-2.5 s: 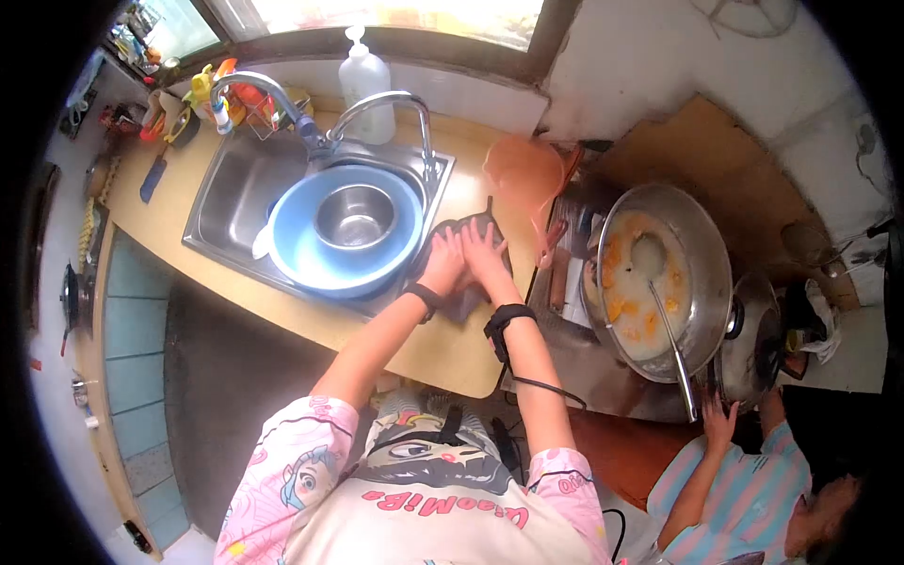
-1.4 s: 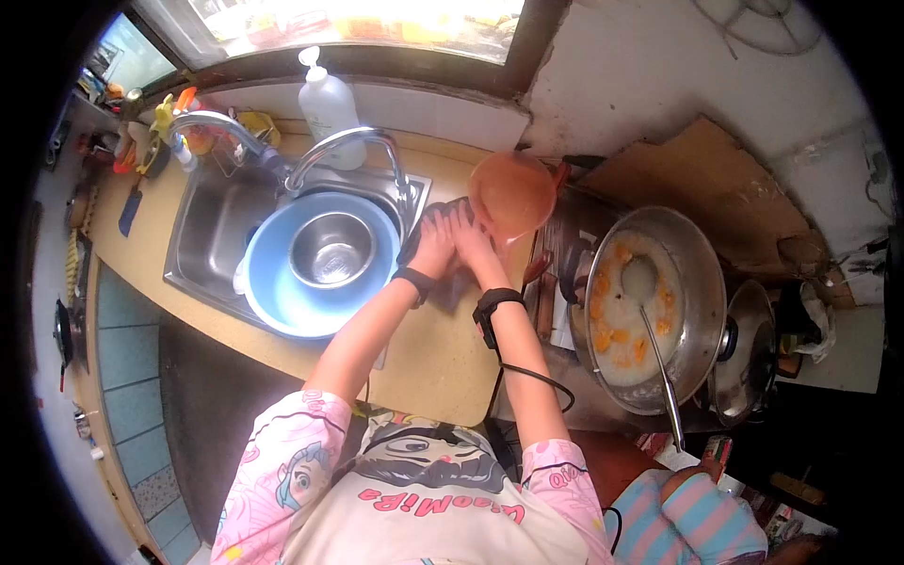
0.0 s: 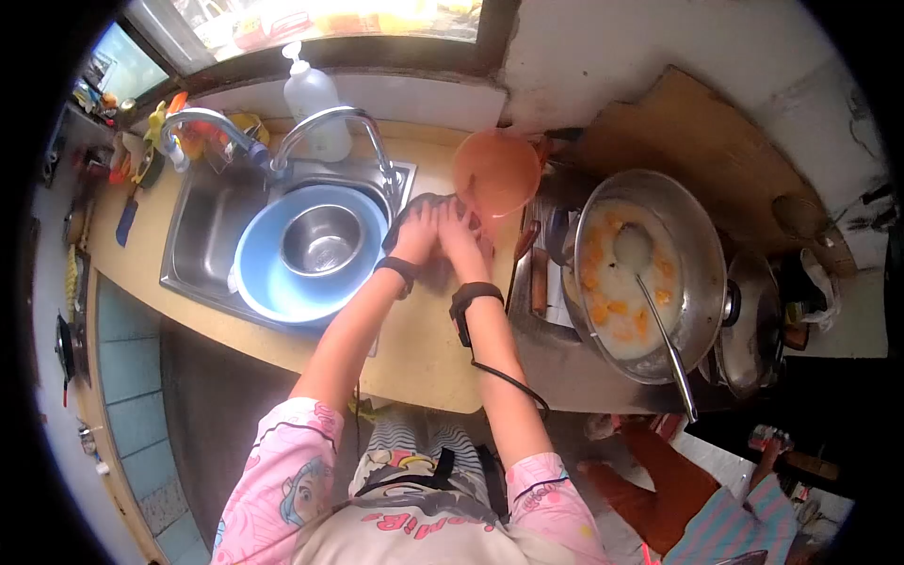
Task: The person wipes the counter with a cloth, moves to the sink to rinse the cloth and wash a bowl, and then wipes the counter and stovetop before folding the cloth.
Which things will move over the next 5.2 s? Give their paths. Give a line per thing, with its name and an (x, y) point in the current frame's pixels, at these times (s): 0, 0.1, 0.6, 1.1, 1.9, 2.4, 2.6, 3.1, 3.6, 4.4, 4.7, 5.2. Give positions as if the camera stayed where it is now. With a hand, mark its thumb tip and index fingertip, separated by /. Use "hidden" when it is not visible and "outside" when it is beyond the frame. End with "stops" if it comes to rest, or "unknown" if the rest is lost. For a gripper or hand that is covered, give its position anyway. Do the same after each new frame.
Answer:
dark gray cloth: (435, 240) (435, 243) (433, 267) (428, 338) (430, 359) (432, 338) (432, 331) (438, 293) (441, 286) (436, 351) (435, 351) (443, 291)
left hand: (423, 243)/(435, 199) (420, 252)/(435, 204) (428, 258)/(437, 236) (417, 335)/(429, 312) (417, 391)/(434, 338) (417, 362)/(434, 302) (414, 358)/(438, 296) (429, 324)/(436, 253) (437, 319)/(432, 248) (426, 349)/(413, 318) (427, 345)/(417, 315) (429, 284)/(423, 252)
right hand: (436, 241)/(443, 201) (436, 249)/(444, 207) (432, 280)/(442, 236) (424, 369)/(440, 312) (424, 376)/(435, 329) (426, 336)/(449, 303) (427, 328)/(448, 295) (434, 285)/(444, 252) (433, 276)/(440, 244) (431, 348)/(440, 320) (432, 345)/(441, 315) (434, 284)/(443, 252)

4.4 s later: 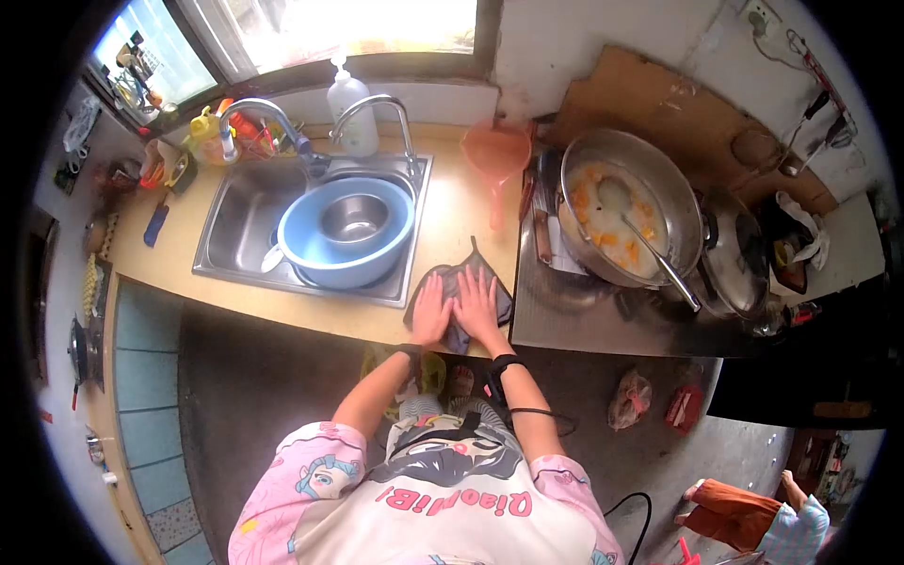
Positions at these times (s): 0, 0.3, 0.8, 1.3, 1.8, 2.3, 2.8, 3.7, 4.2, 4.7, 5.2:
dark gray cloth: (459, 299) (459, 297) (463, 246) (463, 231) (462, 250) (454, 320) (455, 307) (464, 241) (462, 249) (465, 284) (465, 267)
left hand: (451, 297)/(438, 272) (451, 292)/(442, 266) (450, 240)/(445, 215) (451, 224)/(445, 201) (452, 243)/(445, 220) (446, 315)/(442, 290) (446, 305)/(441, 278) (453, 234)/(446, 212) (453, 241)/(447, 216) (458, 289)/(449, 273) (453, 243)/(447, 247)
right hand: (455, 296)/(462, 270) (455, 292)/(462, 265) (455, 241)/(460, 215) (456, 226)/(461, 202) (454, 242)/(463, 220) (452, 311)/(464, 288) (453, 301)/(461, 277) (459, 235)/(463, 214) (459, 238)/(465, 216) (469, 287)/(476, 264) (464, 243)/(469, 230)

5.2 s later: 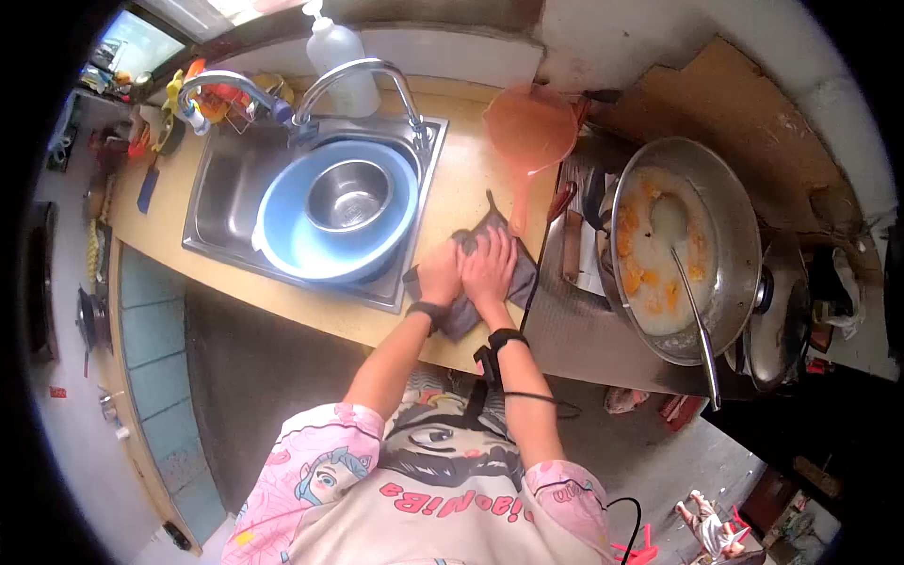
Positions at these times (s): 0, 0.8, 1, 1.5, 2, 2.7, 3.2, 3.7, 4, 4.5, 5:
dark gray cloth: (473, 275) (476, 259) (475, 259) (466, 319) (466, 308) (468, 258) (468, 269) (462, 322) (463, 322) (471, 260) (471, 281)
left hand: (462, 243)/(455, 247) (464, 233)/(454, 230) (456, 285)/(459, 252) (442, 339)/(450, 316) (440, 314)/(448, 282) (449, 262)/(449, 231) (451, 275)/(450, 250) (443, 332)/(445, 306) (446, 326)/(450, 302) (454, 267)/(452, 239) (460, 286)/(450, 266)
right hand: (475, 246)/(483, 229) (478, 228)/(485, 214) (475, 235)/(483, 218) (465, 312)/(482, 290) (457, 299)/(480, 275) (461, 250)/(479, 223) (462, 265)/(478, 238) (457, 322)/(473, 296) (459, 316)/(474, 291) (462, 255)/(474, 224) (463, 277)/(471, 245)

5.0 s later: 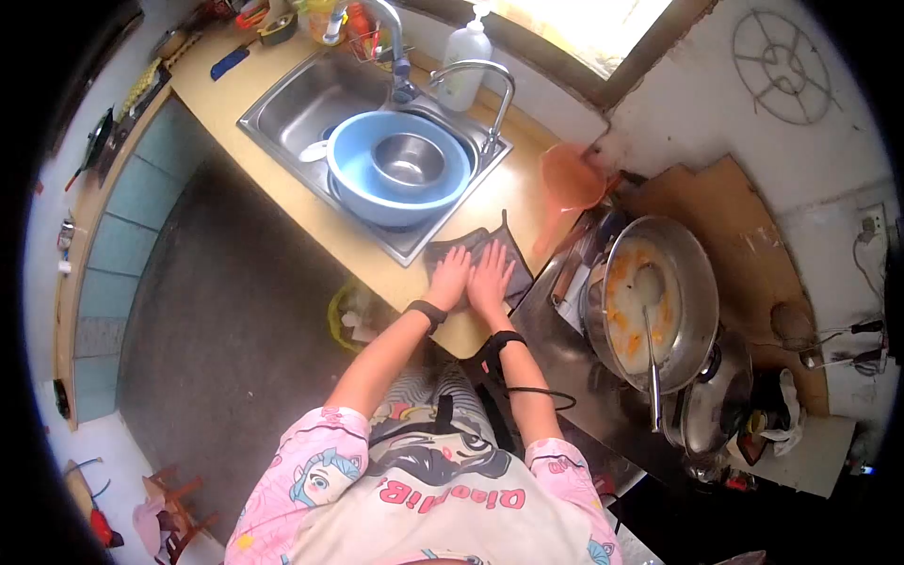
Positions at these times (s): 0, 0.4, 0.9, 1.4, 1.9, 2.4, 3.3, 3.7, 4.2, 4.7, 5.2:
dark gray cloth: (477, 270) (457, 307) (469, 272) (481, 241) (474, 260) (463, 286) (472, 244) (472, 248) (464, 289) (484, 249) (494, 227)
left hand: (468, 269)/(467, 250) (443, 313)/(446, 292) (462, 273)/(459, 252) (469, 248)/(468, 219) (461, 278)/(459, 243) (446, 310)/(446, 273) (461, 246)/(457, 228) (456, 262)/(456, 233) (443, 309)/(453, 274) (463, 262)/(475, 225) (474, 245)/(483, 205)
right hand: (473, 264)/(491, 242) (453, 308)/(471, 283) (467, 269)/(481, 241) (475, 236)/(489, 211) (468, 257)/(482, 228) (456, 286)/(468, 255) (465, 238)/(475, 210) (466, 246)/(476, 217) (460, 290)/(474, 261) (483, 244)/(494, 220) (488, 223)/(500, 199)

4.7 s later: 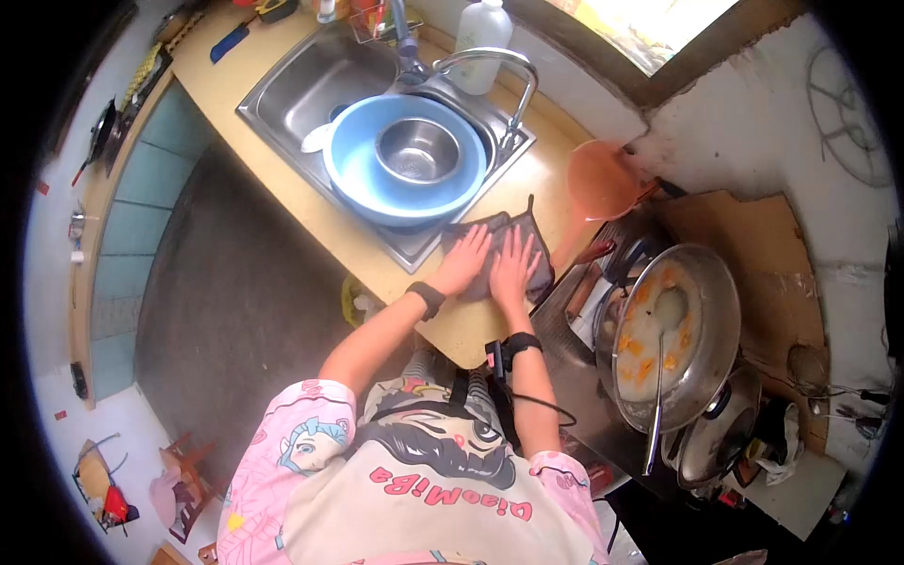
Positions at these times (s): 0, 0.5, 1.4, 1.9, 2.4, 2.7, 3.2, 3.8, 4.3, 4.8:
dark gray cloth: (497, 257) (510, 231) (467, 310) (479, 287) (488, 264) (491, 258) (468, 302) (475, 282) (481, 268) (464, 280)
left hand: (474, 268)/(488, 231) (486, 249)/(499, 206) (443, 315)/(458, 287) (459, 287)/(472, 259) (470, 261)/(484, 233) (472, 255)/(485, 227) (442, 320)/(454, 280) (455, 295)/(467, 251) (463, 277)/(473, 234) (444, 300)/(451, 253)
right hand: (496, 251)/(510, 226) (504, 227)/(517, 200) (463, 314)/(479, 288) (469, 286)/(494, 262) (477, 262)/(503, 237) (480, 254)/(508, 231) (454, 316)/(483, 274) (455, 298)/(499, 248) (466, 278)/(504, 232) (450, 296)/(477, 240)

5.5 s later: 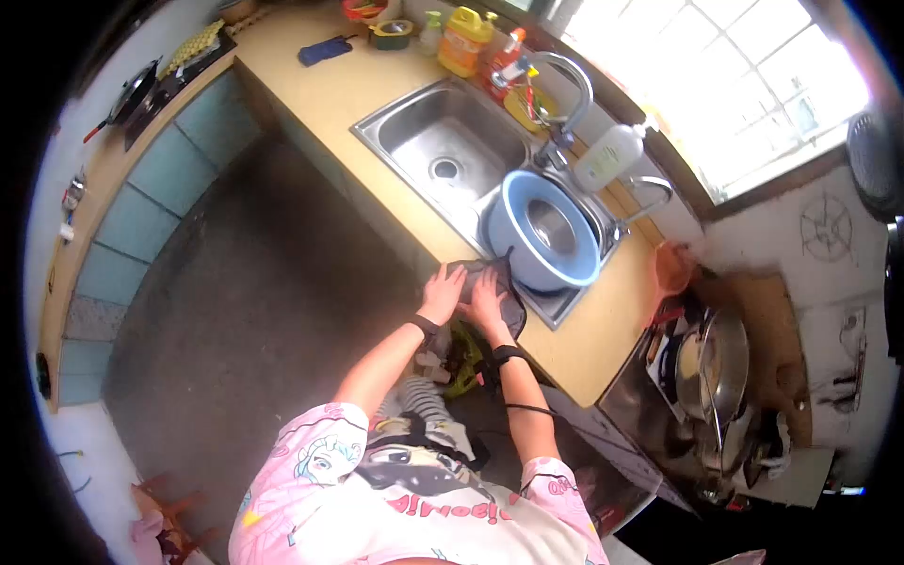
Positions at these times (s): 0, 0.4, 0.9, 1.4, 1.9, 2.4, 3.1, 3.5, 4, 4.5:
dark gray cloth: (479, 295) (445, 260) (410, 223) (389, 181) (346, 126) (358, 125) (409, 92) (426, 85) (433, 89) (460, 99)
left hand: (456, 289)/(464, 267) (419, 250)/(421, 234) (394, 219)/(399, 197) (375, 165)/(378, 162) (345, 111)/(350, 107) (347, 129)/(365, 107) unknown
right hand: (456, 306)/(484, 265) (427, 272)/(445, 229) (402, 222)/(418, 197) (391, 172)/(398, 161) (344, 139)/(369, 128) (349, 138)/(382, 124) (418, 93)/(441, 91) (432, 86)/(454, 84) (442, 91)/(462, 90) (470, 114)/(487, 109)

